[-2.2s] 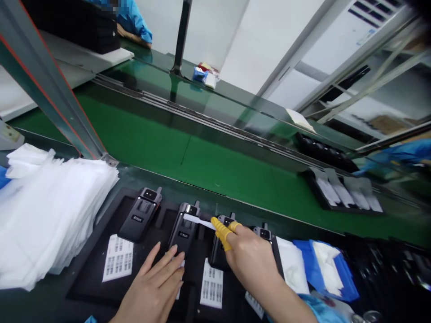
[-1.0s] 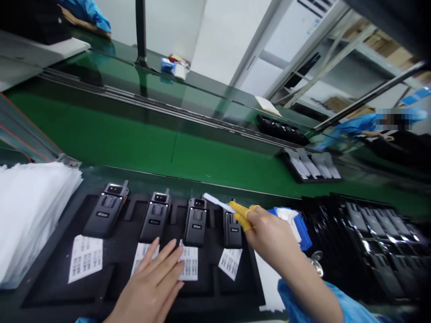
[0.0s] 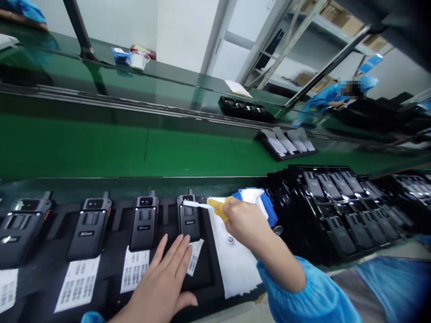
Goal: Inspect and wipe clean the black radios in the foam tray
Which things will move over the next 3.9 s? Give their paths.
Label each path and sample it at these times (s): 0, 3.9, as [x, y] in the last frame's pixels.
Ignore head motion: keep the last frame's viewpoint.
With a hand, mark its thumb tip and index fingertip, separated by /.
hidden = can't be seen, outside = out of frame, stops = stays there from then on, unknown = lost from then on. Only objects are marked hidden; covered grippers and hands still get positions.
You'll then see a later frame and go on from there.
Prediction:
left hand: [198, 295]/[194, 250] [127, 297]/[136, 282]
right hand: [238, 215]/[232, 217] [232, 227]/[229, 223]

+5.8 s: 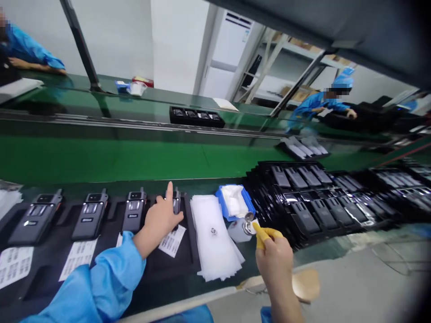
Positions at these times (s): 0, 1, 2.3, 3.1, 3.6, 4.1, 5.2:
small white wiping cloth: [255, 223] [173, 244] [170, 248] [224, 230] [254, 220] [247, 221] [158, 241]
black handheld radio: [175, 205] [166, 258] [163, 263] [171, 214] [172, 209] stops
black handheld radio: [135, 212] [135, 212] [135, 212] [135, 212] [135, 212] [136, 214] [147, 257]
left hand: [181, 211]/[169, 183] [157, 271]/[176, 237] [156, 273]/[175, 240] [175, 222]/[163, 186] [178, 201]/[169, 178] [147, 208]/[130, 181] [137, 271]/[153, 235]
right hand: [263, 240]/[254, 239] [190, 247]/[172, 249] [187, 254]/[169, 250] [241, 245]/[225, 235] [269, 236]/[259, 235] [257, 238]/[254, 240] [173, 245]/[153, 244]

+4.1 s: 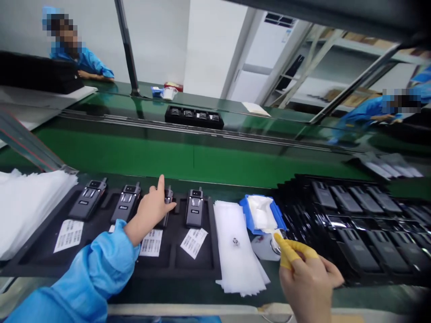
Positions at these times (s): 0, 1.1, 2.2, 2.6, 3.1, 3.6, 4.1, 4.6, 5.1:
small white wiping cloth: [277, 235] [185, 235] [176, 239] [186, 244] [195, 237] [199, 233] [205, 239] [193, 233] [168, 246]
black handheld radio: [164, 206] [174, 249] [168, 253] [172, 251] [173, 253] [162, 210] [159, 207] stops
black handheld radio: [125, 205] [125, 205] [125, 205] [125, 205] [125, 205] [125, 205] [130, 201] [153, 239] [161, 259]
left hand: [172, 202]/[160, 176] [162, 259]/[179, 229] [162, 260]/[179, 231] [163, 257]/[179, 229] [161, 259]/[178, 230] [167, 209]/[152, 179] [141, 200]/[128, 183] [149, 249]/[157, 219] [153, 268]/[173, 237]
right hand: [289, 256]/[285, 257] [199, 243]/[181, 237] [192, 249]/[177, 239] [200, 254]/[184, 248] [206, 246]/[191, 238] [212, 249]/[199, 241] [216, 255]/[208, 250] [208, 246]/[194, 234] [186, 256]/[166, 248]

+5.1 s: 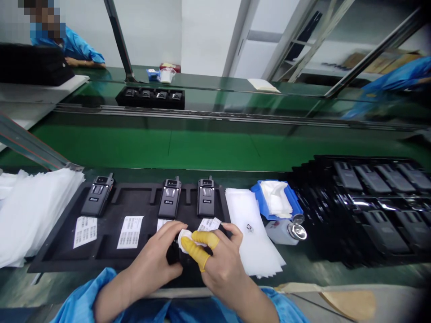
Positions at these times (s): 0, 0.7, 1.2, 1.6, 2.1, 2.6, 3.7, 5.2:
small white wiping cloth: [185, 240] [195, 232] [191, 243] [200, 235] [187, 239] [214, 242] [215, 239] [190, 232]
black handheld radio: [177, 250] [182, 250] [183, 252] [181, 251] [179, 253] [137, 200] [131, 188] [131, 188]
black handheld radio: [97, 196] [97, 196] [97, 196] [97, 196] [97, 196] [97, 196] [122, 205] [179, 247]
left hand: [171, 259]/[187, 229] [172, 259]/[188, 230] [171, 261]/[187, 230] [168, 262]/[185, 230] [170, 260]/[185, 231] [146, 209]/[136, 193] [132, 213]/[122, 192] [169, 259]/[182, 227]
right hand: [204, 249]/[183, 242] [212, 239]/[195, 235] [211, 251]/[192, 246] [221, 242]/[202, 240] [204, 252]/[186, 244] [227, 256]/[218, 251] [231, 250]/[217, 243] [206, 239]/[191, 237]

